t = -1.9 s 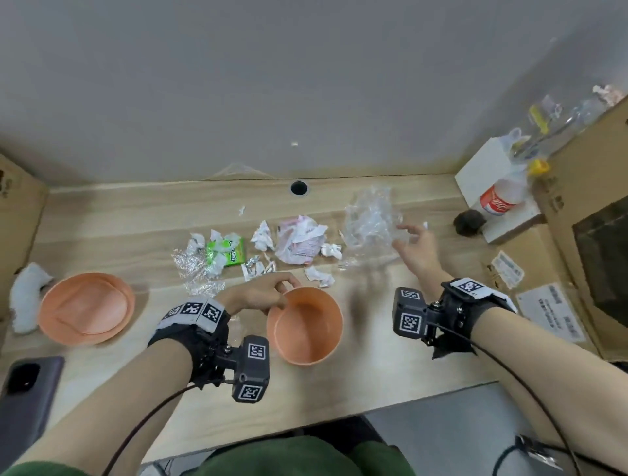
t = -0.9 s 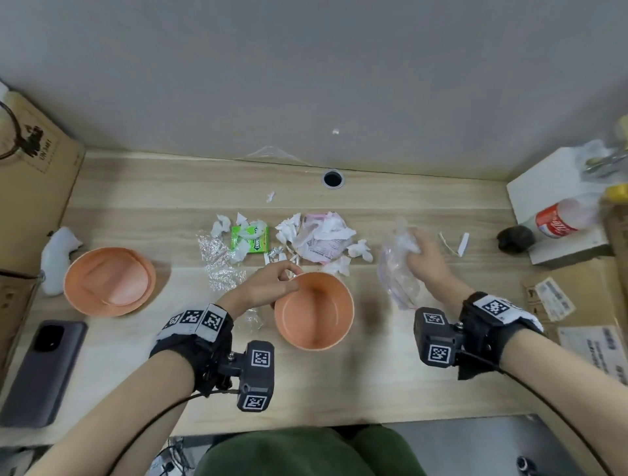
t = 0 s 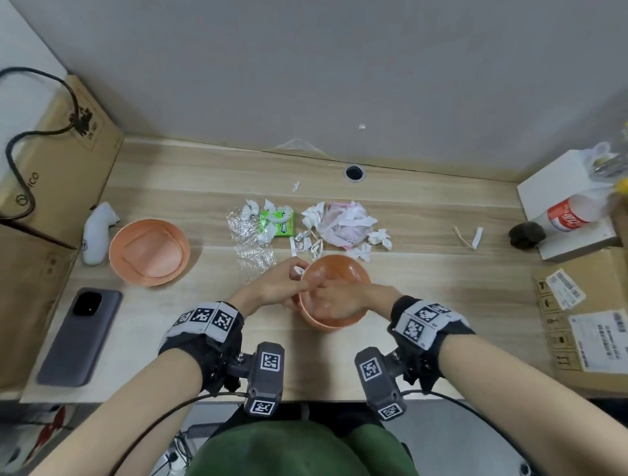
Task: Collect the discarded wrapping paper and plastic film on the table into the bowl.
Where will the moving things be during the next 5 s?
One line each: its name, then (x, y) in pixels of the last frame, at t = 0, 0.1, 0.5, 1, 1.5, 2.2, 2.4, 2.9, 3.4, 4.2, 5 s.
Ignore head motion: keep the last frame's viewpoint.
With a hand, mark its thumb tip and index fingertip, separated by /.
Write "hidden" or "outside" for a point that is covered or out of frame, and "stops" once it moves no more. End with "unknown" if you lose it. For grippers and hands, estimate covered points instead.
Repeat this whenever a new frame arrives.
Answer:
orange bowl: (335, 292) (332, 290) (332, 287) (327, 280) (326, 279) (321, 285) (322, 284) (306, 286) (324, 276) (388, 256) (393, 251)
clear plastic bag: (329, 299) (328, 300) (327, 296) (322, 287) (322, 287) hidden hidden hidden hidden hidden hidden
crumpled pink wrapping paper: (345, 224) (345, 224) (345, 224) (336, 223) (363, 201) (311, 300) (314, 286) stops
crumpled white paper scraps: (379, 238) (379, 238) (379, 238) (379, 238) (379, 238) (379, 238) (379, 238) (360, 246) (351, 214) (390, 239) (390, 239)
small folded white paper strip: (474, 238) (474, 238) (474, 238) (474, 238) (474, 238) (474, 238) (474, 238) (474, 238) (474, 238) (474, 238) (417, 209)
left hand: (320, 281)/(313, 273) (313, 280)/(310, 271) (310, 281)/(312, 259) (306, 273)/(306, 258) (304, 271)/(304, 258) (303, 272)/(300, 263) (303, 273)/(300, 263) (284, 281)/(283, 268) (302, 270)/(299, 259) (365, 246)/(362, 238) (367, 246)/(367, 236)
right hand: (314, 313)/(318, 301) (323, 303)/(316, 291) (323, 303)/(307, 297) (337, 248)/(335, 202) (363, 213)/(358, 206) (299, 299)/(296, 296) (333, 259)/(313, 253) (351, 263)/(367, 228) (347, 221)/(344, 218) (444, 254)/(469, 250) (416, 214)/(422, 211)

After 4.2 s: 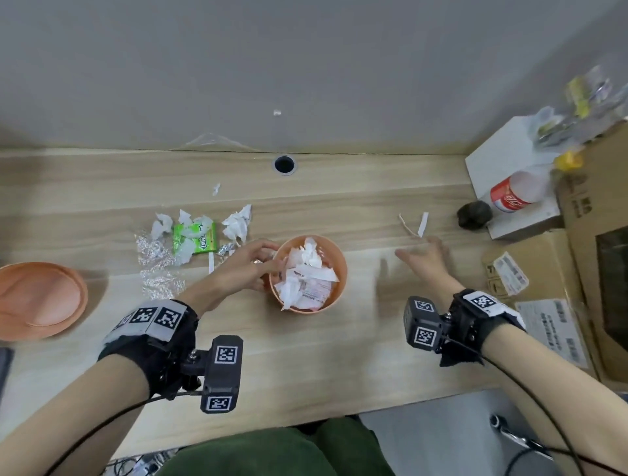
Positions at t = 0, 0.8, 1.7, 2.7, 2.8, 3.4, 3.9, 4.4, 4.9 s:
orange bowl: (308, 274) (312, 269) (214, 321) (36, 357) (47, 351) (167, 311) (182, 302) stops
small folded white paper strip: (420, 225) (337, 215) hidden hidden hidden hidden hidden hidden hidden
crinkled shiny plastic film: (156, 266) (156, 266) (156, 266) (162, 262) (177, 284) (160, 283) (175, 305) (211, 287) (165, 194)
left hand: (286, 262)/(285, 250) (287, 262)/(289, 249) (176, 312)/(179, 304) outside (2, 372)/(1, 365) (142, 325)/(134, 312) (152, 313)/(145, 302) (149, 308)/(143, 301) (146, 308)/(143, 297)
right hand: (385, 249)/(415, 239) (338, 219)/(341, 217) (184, 326)/(178, 333) (170, 312)/(157, 275) (184, 304)/(170, 291) (160, 287)/(153, 289) (181, 324)/(160, 325) (204, 272)/(200, 259) (190, 225)/(158, 168)

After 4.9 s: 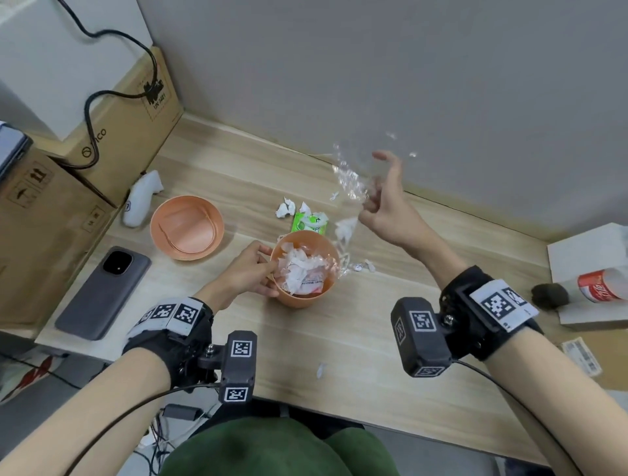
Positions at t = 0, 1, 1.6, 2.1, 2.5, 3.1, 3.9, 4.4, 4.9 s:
orange bowl: (304, 268) (287, 267) (283, 269) (284, 268) (283, 268) (290, 275) (286, 267) (287, 266) (273, 258)
crinkled shiny plastic film: (351, 183) (340, 344) hidden hidden hidden (282, 257) (277, 266) (275, 266) (276, 243)
left hand: (283, 263)/(276, 255) (263, 267)/(259, 255) (258, 272)/(253, 259) (259, 269)/(253, 260) (258, 269)/(253, 260) (269, 270)/(261, 262) (268, 266)/(261, 256) (262, 265)/(258, 256) (246, 256)/(243, 245)
right hand: (365, 211)/(365, 163) (346, 342)/(344, 351) (326, 369)/(332, 365) (311, 385)/(325, 359) (339, 330)/(338, 327) (289, 251)/(284, 245) (280, 270)/(274, 257) (291, 261)/(266, 253) (328, 241)/(354, 211)

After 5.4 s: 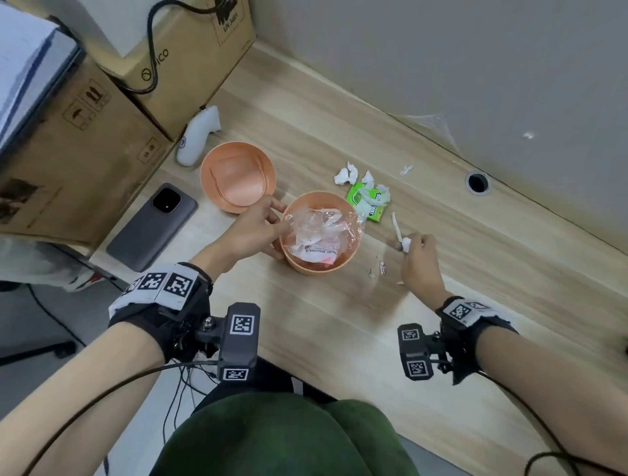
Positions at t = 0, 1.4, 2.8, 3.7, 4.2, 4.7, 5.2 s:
orange bowl: (320, 232) (324, 230) (329, 221) (332, 222) (332, 221) (342, 219) (346, 223)
green wrapper with paper scraps: (368, 199) (368, 198) (306, 233) (338, 212) stops
torn white paper and foil strips: (403, 240) (317, 239) hidden hidden hidden hidden hidden
small foil paper scraps: hidden hidden hidden (427, 279) (427, 279) (422, 269) (432, 172)
left hand: (290, 225)/(288, 212) (302, 225)/(291, 212) (300, 219)/(297, 208) (305, 217)/(302, 204) (306, 217)/(302, 203) (320, 206)/(312, 197) (325, 210)/(317, 203)
right hand: (412, 259)/(406, 244) (376, 201)/(384, 172) (315, 238)/(301, 218) (374, 226)/(377, 213) (362, 220)/(343, 210) (399, 271)/(431, 248) (437, 176)/(423, 174)

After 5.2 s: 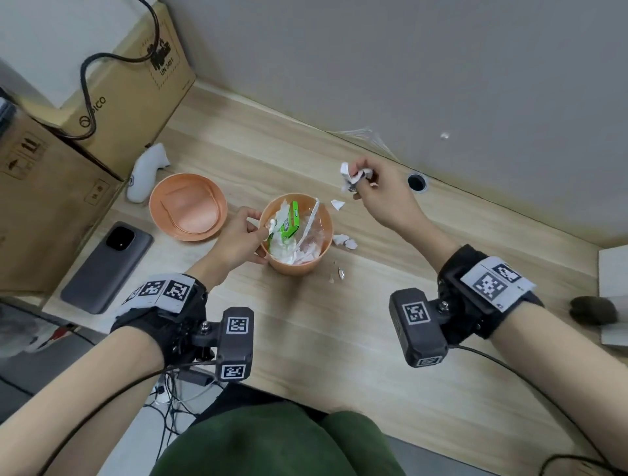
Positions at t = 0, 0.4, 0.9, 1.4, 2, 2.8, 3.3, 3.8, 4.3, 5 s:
orange bowl: (295, 234) (294, 235) (289, 233) (283, 229) (281, 236) (295, 250) (294, 248) (278, 255) (265, 260) (254, 260)
small foil paper scraps: (354, 177) (317, 209) (276, 243) (276, 243) hidden hidden hidden hidden hidden hidden
small white paper bits: (344, 241) (344, 241) (344, 241) (344, 241) (357, 284) (304, 250) hidden hidden hidden hidden
left hand: (273, 224)/(266, 219) (269, 230)/(265, 221) (265, 215)/(258, 213) (258, 213)/(255, 206) (253, 223)/(255, 211) (266, 237)/(267, 224) (266, 235)/(269, 223) (252, 241)/(251, 229) (239, 246)/(238, 235) (220, 255)/(223, 238)
right hand: (363, 179)/(348, 179) (336, 205)/(317, 198) (338, 262)/(331, 250) (334, 193)/(343, 181) (361, 289)/(353, 285) (306, 236)/(299, 227) (411, 288)/(414, 279) (326, 304)/(329, 292) (359, 299)/(351, 299) (320, 221)/(307, 216)

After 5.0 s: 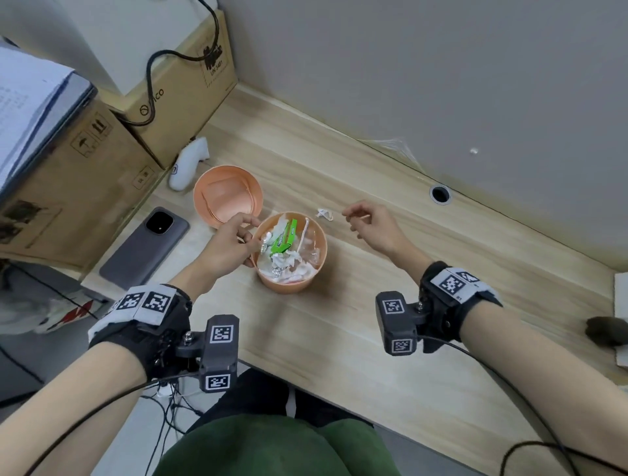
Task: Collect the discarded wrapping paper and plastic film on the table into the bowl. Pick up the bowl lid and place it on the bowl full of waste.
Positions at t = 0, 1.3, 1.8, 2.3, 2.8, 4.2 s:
orange bowl: (289, 251) (334, 254) (337, 256) (364, 256) (403, 279) (411, 311)
orange bowl lid: (228, 196) (228, 196) (227, 195) (237, 197) (328, 244) (454, 294)
left hand: (258, 243)/(262, 228) (309, 244)/(310, 227) (255, 224)/(261, 211) (267, 231)/(264, 230) (321, 276)/(334, 265) (429, 255)/(418, 253)
right hand: (354, 220)/(342, 214) (362, 222)/(342, 217) (363, 233)/(365, 238) (391, 243)/(395, 251) (433, 278)/(434, 284) (469, 276)/(461, 265)

